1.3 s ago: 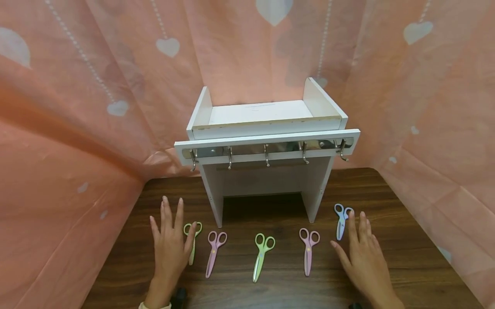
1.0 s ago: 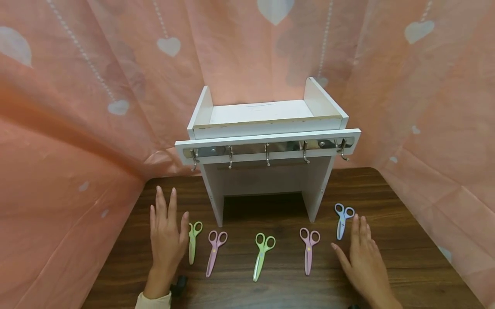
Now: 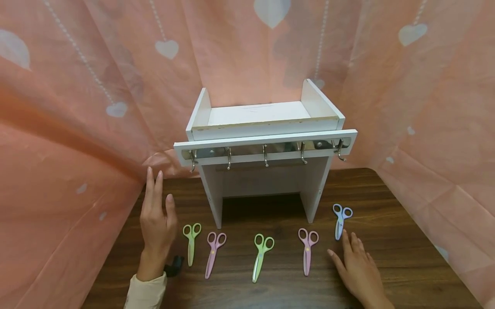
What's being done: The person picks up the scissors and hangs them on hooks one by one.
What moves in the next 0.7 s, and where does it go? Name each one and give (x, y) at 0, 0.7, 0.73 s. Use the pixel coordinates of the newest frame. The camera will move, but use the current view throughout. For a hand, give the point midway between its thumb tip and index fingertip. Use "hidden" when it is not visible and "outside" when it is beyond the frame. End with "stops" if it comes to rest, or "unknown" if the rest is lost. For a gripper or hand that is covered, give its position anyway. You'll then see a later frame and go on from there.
left hand: (171, 184) (176, 165) (176, 165)

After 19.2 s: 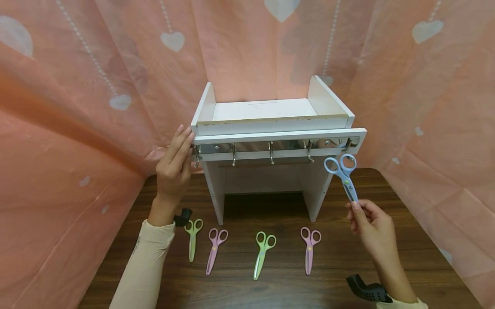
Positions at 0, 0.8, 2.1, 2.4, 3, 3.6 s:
right hand: (355, 205) (354, 203) (347, 203) (347, 204) (348, 212) (344, 219)

